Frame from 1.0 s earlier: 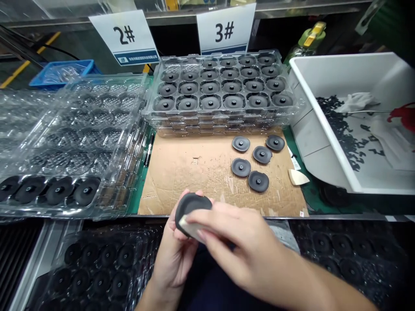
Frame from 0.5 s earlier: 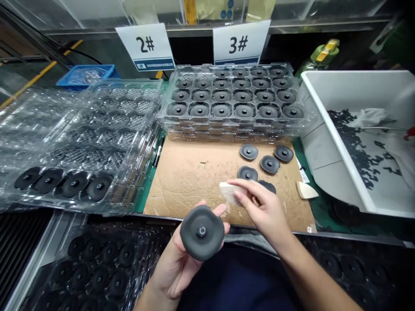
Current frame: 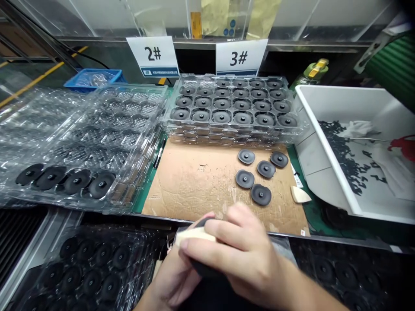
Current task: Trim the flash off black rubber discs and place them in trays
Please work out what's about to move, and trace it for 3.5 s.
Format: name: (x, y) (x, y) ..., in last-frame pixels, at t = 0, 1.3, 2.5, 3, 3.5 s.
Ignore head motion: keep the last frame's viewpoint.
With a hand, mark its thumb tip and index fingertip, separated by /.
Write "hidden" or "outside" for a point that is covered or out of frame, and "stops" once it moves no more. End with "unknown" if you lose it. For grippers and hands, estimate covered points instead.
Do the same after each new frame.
black rubber disc: (206, 246) outside (202, 287) outside outside
cream wedge-shaped pad: (193, 237) (214, 200) stops
right hand: (224, 231)/(204, 221) (265, 297)/(252, 279) unknown

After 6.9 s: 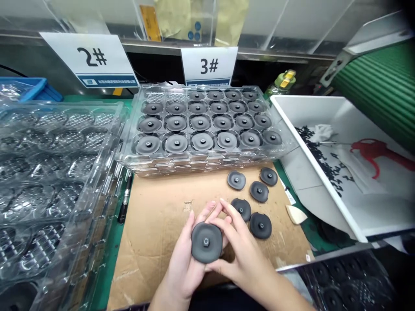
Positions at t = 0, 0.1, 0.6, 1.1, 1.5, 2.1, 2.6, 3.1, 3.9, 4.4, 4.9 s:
cream wedge-shaped pad: (211, 247) (211, 247) (211, 247) (211, 247) (211, 247) (211, 247) (211, 247) (207, 250) outside outside outside
black rubber disc: (207, 242) (211, 250) (264, 274) (324, 299) (351, 240) (332, 231) stops
black rubber disc: (261, 225) (261, 225) (261, 225) (261, 225) (262, 223) (278, 252) (226, 290) (165, 288) (207, 307) outside outside
left hand: (196, 213)/(215, 203) (201, 220)/(219, 209) (274, 296)/(253, 246) (331, 282)/(353, 289) (296, 255)/(282, 227) (302, 277)/(294, 233) outside/(205, 255) outside/(153, 275) outside/(207, 284) outside/(243, 295) outside/(236, 293)
right hand: (208, 265)/(210, 223) (212, 278)/(213, 233) outside/(283, 266) outside/(352, 280) (356, 249)/(371, 237) (354, 273)/(335, 261) (255, 303)/outside (209, 258)/(204, 243) outside outside outside

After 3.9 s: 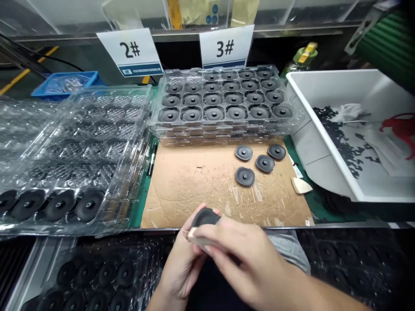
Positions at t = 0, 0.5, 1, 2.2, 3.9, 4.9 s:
cream wedge-shaped pad: (198, 235) (265, 235) (226, 247) (202, 230) (226, 242) (227, 212)
black rubber disc: (206, 225) (233, 236) (233, 258) (205, 217) (211, 225) (206, 234)
left hand: (206, 234)/(207, 206) (240, 256)/(232, 209) (237, 253)/(227, 212) (205, 219)/(203, 197) (226, 228)/(221, 205) (195, 235)/(205, 210)
right hand: (207, 235)/(188, 226) (277, 241)/(256, 232) (260, 231)/(239, 231) (211, 231)/(193, 216) (246, 248)/(224, 233) (237, 210)/(229, 200)

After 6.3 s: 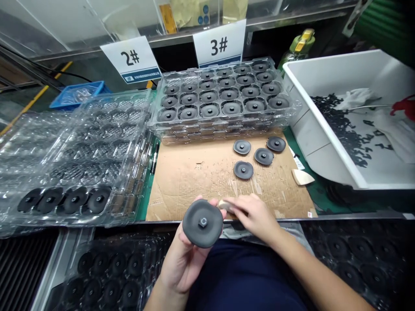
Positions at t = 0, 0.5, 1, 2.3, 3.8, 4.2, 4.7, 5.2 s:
cream wedge-shaped pad: (226, 206) (200, 202) (200, 224) (186, 237) (195, 199) (232, 203) (206, 219) (223, 191)
black rubber disc: (202, 223) (208, 226) hidden hidden (203, 225) (205, 227) (223, 261) (216, 218)
left hand: (184, 230)/(199, 201) (201, 219)/(202, 199) unknown
right hand: (233, 206)/(224, 199) (213, 224)/(196, 205) (228, 218)/(200, 218) (210, 227)/(191, 224) (221, 198)/(200, 199) (240, 204)/(231, 191) (229, 227)/(204, 221) (236, 197)/(218, 193)

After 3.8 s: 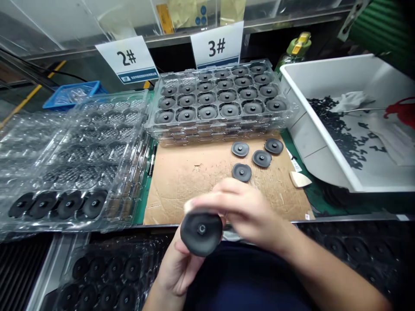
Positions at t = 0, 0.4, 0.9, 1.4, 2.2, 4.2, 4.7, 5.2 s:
cream wedge-shaped pad: (193, 206) (230, 207) (199, 226) (218, 197) (191, 232) (187, 207) (226, 193) (184, 224)
black rubber disc: (202, 231) (203, 234) (221, 267) (214, 223) (189, 217) (201, 229) (200, 218) (201, 212)
left hand: (181, 240)/(197, 206) (184, 244)/(203, 208) (203, 224)/(222, 223) (195, 229)/(205, 198) (182, 223)/(187, 202) (181, 243)/(197, 204) (186, 229)/(195, 200) (194, 223)/(199, 200)
right hand: (220, 205)/(198, 205) (239, 207)/(230, 194) (228, 234)/(202, 228) (234, 202)/(217, 198) (188, 231)/(174, 223) (208, 217)/(189, 213) (229, 201)/(219, 187) (204, 236)/(184, 219)

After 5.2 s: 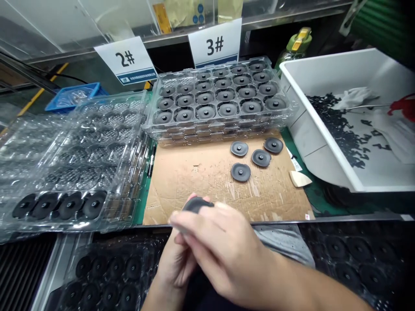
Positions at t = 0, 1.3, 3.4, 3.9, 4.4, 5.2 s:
cream wedge-shaped pad: (180, 225) (214, 193) stops
black rubber disc: (198, 213) (188, 227) outside outside (118, 290) (220, 221)
left hand: (190, 224)/(196, 201) (203, 244)/(155, 214) outside outside (113, 296)/(113, 289) (203, 201)/(211, 209)
right hand: (198, 237)/(178, 221) (218, 208)/(212, 197) unknown

